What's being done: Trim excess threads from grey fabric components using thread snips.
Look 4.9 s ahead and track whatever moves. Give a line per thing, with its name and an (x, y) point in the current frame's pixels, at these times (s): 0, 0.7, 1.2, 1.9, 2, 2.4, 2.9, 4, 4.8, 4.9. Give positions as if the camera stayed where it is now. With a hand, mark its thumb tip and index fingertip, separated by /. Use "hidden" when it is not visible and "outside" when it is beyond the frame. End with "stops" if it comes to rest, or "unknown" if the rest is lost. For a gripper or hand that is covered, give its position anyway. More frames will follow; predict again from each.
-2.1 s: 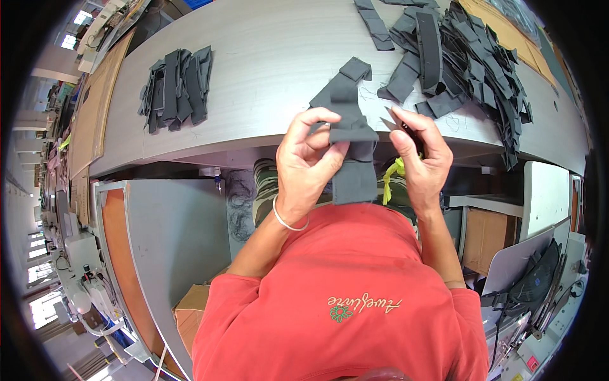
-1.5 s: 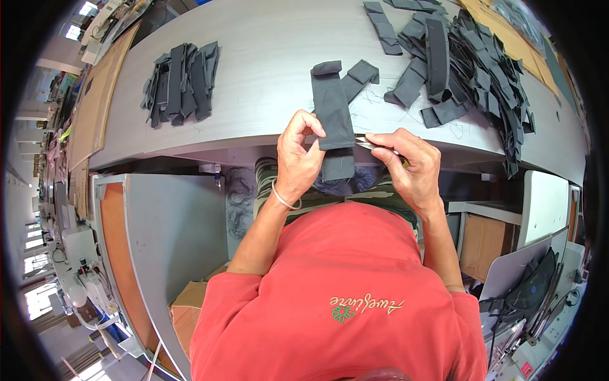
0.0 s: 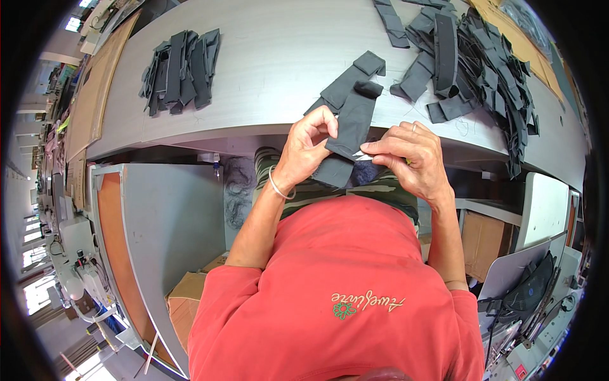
thread snips with yellow ribbon: (369, 155) (358, 150) (385, 138) (377, 148) (387, 137) (380, 133) (383, 132) (366, 130) (389, 132) (395, 131)
grey folded fabric strips: (349, 133) (351, 131) (356, 131) (347, 114) (346, 112) (353, 118) (352, 116) (361, 117) stops
left hand: (343, 142)/(329, 136) (344, 141)/(336, 135) (352, 143)/(339, 124) (348, 134)/(343, 116) (346, 132)/(343, 116) (350, 139)/(349, 122) (349, 136)/(348, 120) (356, 144)/(358, 127) (350, 145)/(354, 113) (348, 145)/(353, 113)
right hand: (375, 160)/(370, 148) (362, 155)/(360, 142) (364, 142)/(365, 127) (367, 155)/(369, 134) (380, 142)/(383, 126) (380, 133)/(382, 125) (380, 132)/(383, 125) (368, 131)/(370, 124) (370, 131)/(372, 129) (375, 131)/(378, 134)

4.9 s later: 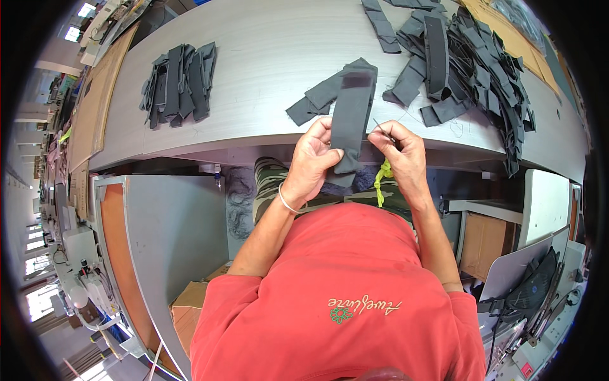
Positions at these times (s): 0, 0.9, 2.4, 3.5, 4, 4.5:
thread snips with yellow ribbon: (388, 136) (395, 135) (390, 133) (403, 119) (395, 124) (386, 138)
grey folded fabric strips: (350, 126) (316, 123) (314, 126) (364, 121) (362, 131) (333, 110)
left hand: (343, 153)/(346, 121) (339, 147)/(325, 147) (339, 146)/(337, 138) (316, 120)/(323, 114) (346, 117)/(356, 117) (344, 105)/(339, 93)
right hand: (369, 137)/(371, 140) (378, 137)/(382, 117) (382, 137)/(377, 127) (386, 127)/(388, 127) (377, 131)/(384, 137) (378, 144)/(375, 137)

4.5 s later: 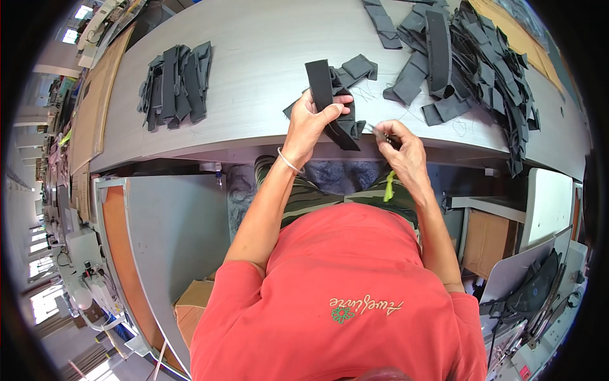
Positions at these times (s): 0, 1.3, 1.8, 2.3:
thread snips with yellow ribbon: (386, 137) (369, 123) (379, 115) (389, 107)
grey folded fabric strips: (331, 110) (331, 110) (329, 114) (304, 129)
left hand: (341, 104)/(337, 91) (337, 113)/(334, 95) (328, 116)/(329, 97) (286, 133)/(307, 115)
right hand: (378, 144)/(374, 137) (369, 127)/(366, 122) (355, 131)/(349, 122) (388, 111)/(381, 100)

